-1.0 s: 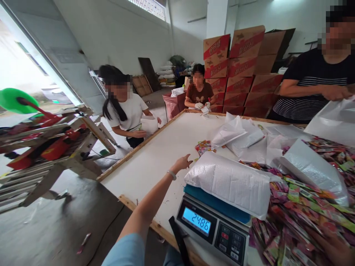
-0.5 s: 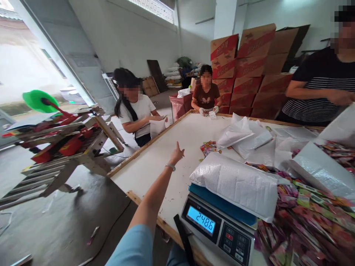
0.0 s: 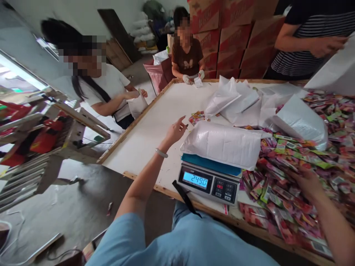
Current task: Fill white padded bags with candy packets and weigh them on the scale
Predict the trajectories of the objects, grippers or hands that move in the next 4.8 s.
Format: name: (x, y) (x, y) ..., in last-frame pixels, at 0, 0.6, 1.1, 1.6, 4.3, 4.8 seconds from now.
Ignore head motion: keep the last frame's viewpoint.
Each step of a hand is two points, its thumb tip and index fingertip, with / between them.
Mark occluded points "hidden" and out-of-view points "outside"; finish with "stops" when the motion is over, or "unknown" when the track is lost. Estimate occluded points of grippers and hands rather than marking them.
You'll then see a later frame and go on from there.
white padded bag: (223, 146) (223, 146) (223, 146) (223, 146) (231, 145) (230, 145)

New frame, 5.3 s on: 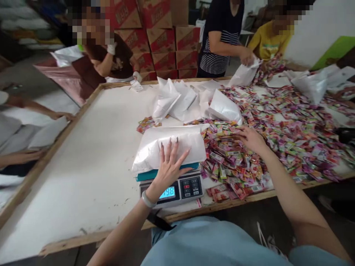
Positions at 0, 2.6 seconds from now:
white padded bag: (169, 148) (107, 160)
white padded bag: (225, 108) (172, 141)
left hand: (190, 168)/(190, 150) (144, 143)/(144, 145)
right hand: (236, 135)/(234, 136) (186, 127)/(186, 126)

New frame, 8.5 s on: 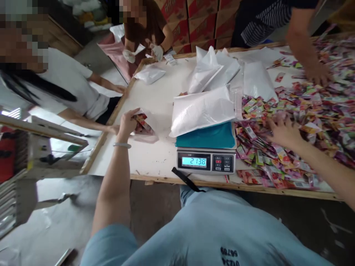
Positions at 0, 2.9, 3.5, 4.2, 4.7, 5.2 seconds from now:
white padded bag: (204, 111) (204, 113) (179, 96) (133, 118) (138, 129) (138, 129)
white padded bag: (204, 72) (204, 72) (204, 72) (202, 74) (208, 59) (216, 123)
pink candy packet: hidden (273, 92) (210, 81) hidden hidden hidden
left hand: (139, 119)/(139, 109) (239, 97)/(241, 85) (156, 79)/(161, 69) (121, 112)/(126, 108) (180, 95)/(165, 87) (192, 99)/(187, 89)
right hand: (264, 123)/(266, 119) (275, 100)/(270, 94) (248, 66)/(238, 59) (203, 71)/(211, 68) outside/(189, 5) unknown

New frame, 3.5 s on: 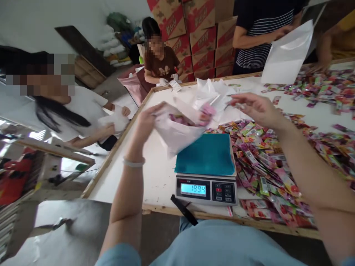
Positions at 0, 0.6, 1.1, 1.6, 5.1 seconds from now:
white padded bag: (179, 127) (139, 143) (142, 153) (142, 153) hidden
white padded bag: (206, 95) (202, 102) (204, 96) (216, 147) (203, 147)
left hand: (159, 114)/(164, 105) (129, 138)/(133, 133) (180, 124)/(168, 115) (192, 126)/(188, 117) (226, 148)/(234, 128)
right hand: (236, 105)/(229, 97) (203, 99)/(210, 96) (183, 54)/(186, 63) unknown

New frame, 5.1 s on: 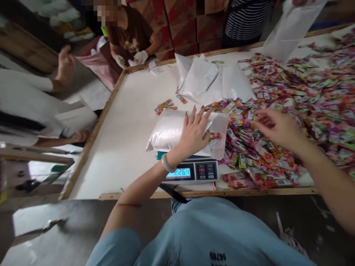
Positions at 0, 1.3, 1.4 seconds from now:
white padded bag: (183, 133) (129, 146) (127, 147)
white padded bag: (199, 78) (189, 80) (187, 80)
right hand: (251, 124)/(252, 114) (195, 69)/(199, 67) (191, 69)/(194, 69)

